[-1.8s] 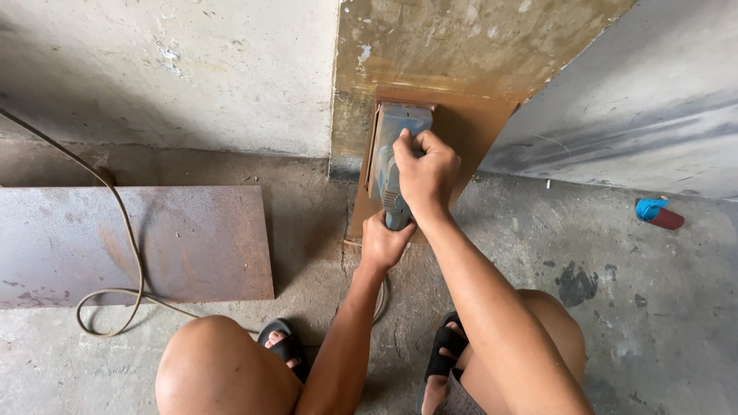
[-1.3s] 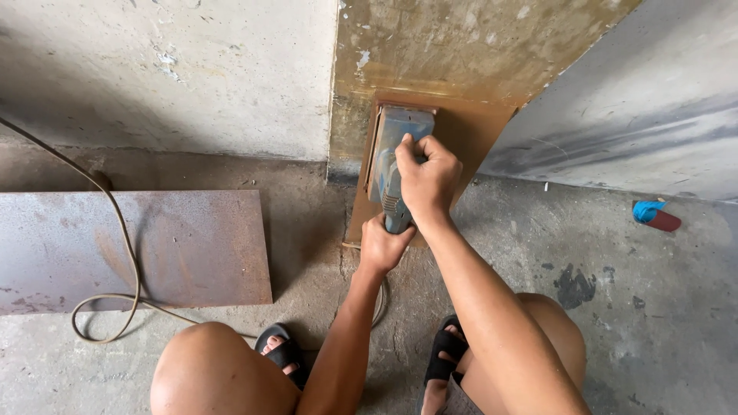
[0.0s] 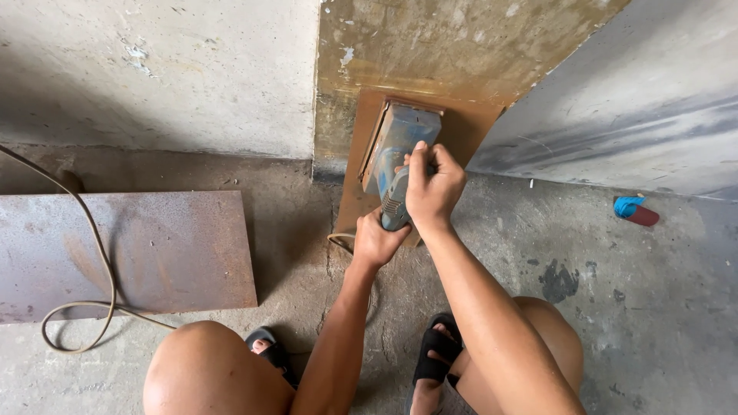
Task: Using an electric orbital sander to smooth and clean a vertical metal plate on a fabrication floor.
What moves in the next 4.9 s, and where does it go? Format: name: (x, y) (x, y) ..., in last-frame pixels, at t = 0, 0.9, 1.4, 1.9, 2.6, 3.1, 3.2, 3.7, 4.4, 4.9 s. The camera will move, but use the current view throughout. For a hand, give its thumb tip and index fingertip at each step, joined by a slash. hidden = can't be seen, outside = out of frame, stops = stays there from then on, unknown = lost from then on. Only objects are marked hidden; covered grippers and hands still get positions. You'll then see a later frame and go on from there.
right hand: (421, 143)/(411, 165) (407, 146)/(396, 170) (410, 149)/(399, 170) (434, 149)/(418, 168) (427, 152)/(418, 173) (419, 148)/(408, 171) (416, 150)/(406, 172) (405, 149)/(400, 173) (392, 152)/(393, 175) (405, 160)/(404, 180)

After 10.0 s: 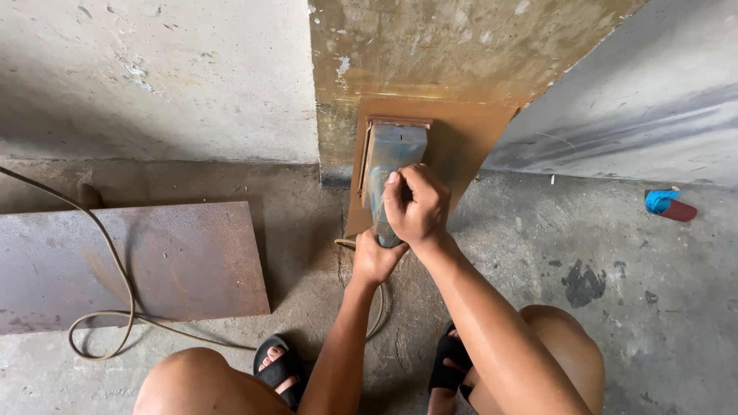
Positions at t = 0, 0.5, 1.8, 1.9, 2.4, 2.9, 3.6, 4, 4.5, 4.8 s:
blue-gray electric orbital sander: (392, 180) (390, 182) (390, 173) (390, 176) (392, 173) (386, 177) (394, 181) (404, 179) (426, 179) (442, 182)
left hand: (409, 247)/(398, 247) (407, 248)/(395, 248) (403, 242)/(392, 242) (403, 243)/(392, 243) (407, 243)/(395, 242) (406, 242)/(395, 243) (407, 246)/(395, 243) (417, 248)/(405, 243) (437, 247)/(424, 242) (452, 250)/(438, 243)
right hand: (398, 174)/(393, 190) (395, 175)/(391, 191) (396, 164)/(391, 181) (397, 166)/(392, 185) (399, 164)/(392, 181) (389, 170)/(387, 185) (400, 173)/(399, 189) (413, 168)/(418, 192) (446, 163)/(447, 192) (468, 165)/(468, 194)

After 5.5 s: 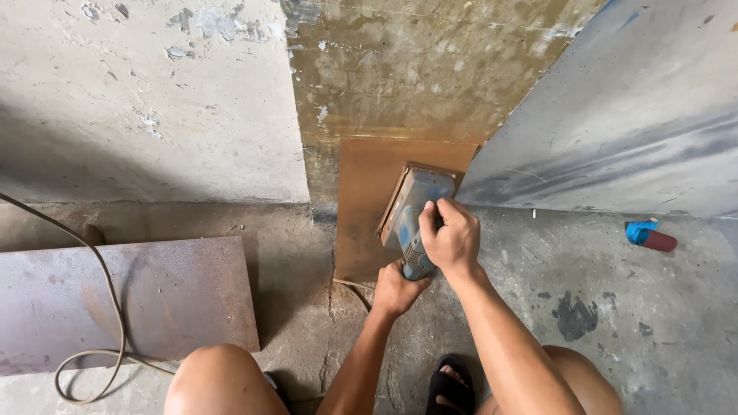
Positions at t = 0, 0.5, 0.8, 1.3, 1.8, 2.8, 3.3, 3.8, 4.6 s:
blue-gray electric orbital sander: (416, 217) (392, 207) (379, 216) (403, 221) (416, 203) (379, 218) (404, 211) (393, 204) (376, 219)
left hand: (432, 283)/(417, 276) (408, 272)/(396, 267) (402, 278)/(393, 275) (419, 284)/(407, 280) (432, 269)/(418, 263) (407, 279)/(398, 281) (421, 273)/(408, 268) (408, 271)/(397, 267) (400, 281)/(390, 279)
right hand: (432, 202)/(436, 227) (396, 193)/(402, 217) (371, 208)/(381, 226) (407, 214)/(408, 228) (437, 191)/(431, 206) (372, 207)/(378, 221) (416, 199)/(414, 211) (400, 192)/(399, 208) (366, 209)/(371, 223)

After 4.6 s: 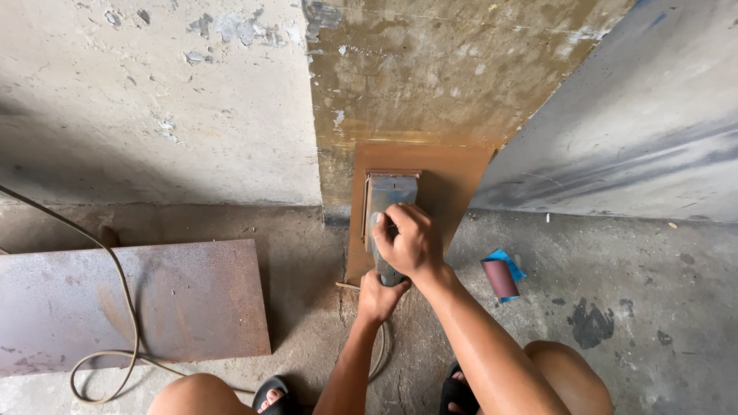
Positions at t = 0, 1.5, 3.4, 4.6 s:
left hand: (413, 286)/(403, 284) (413, 274)/(401, 278) (416, 277)/(404, 277) (400, 269)/(394, 267)
right hand: (382, 214)/(387, 229) (503, 288)/(531, 264) (559, 379)/(564, 363) (365, 249)/(375, 215)

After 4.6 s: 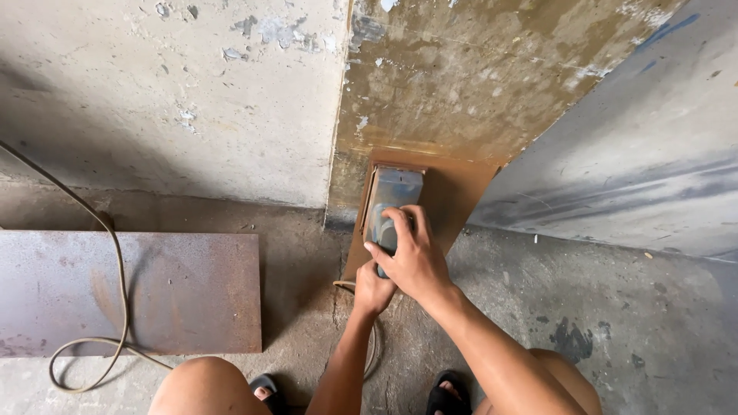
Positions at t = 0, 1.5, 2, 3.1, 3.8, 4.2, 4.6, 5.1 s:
right hand: (372, 248)/(385, 216) (372, 238)/(387, 207) (373, 253)/(385, 224) (379, 243)/(391, 212) (371, 239)/(385, 196) (372, 244)/(388, 195) (363, 257)/(376, 216) (373, 259)/(384, 225)

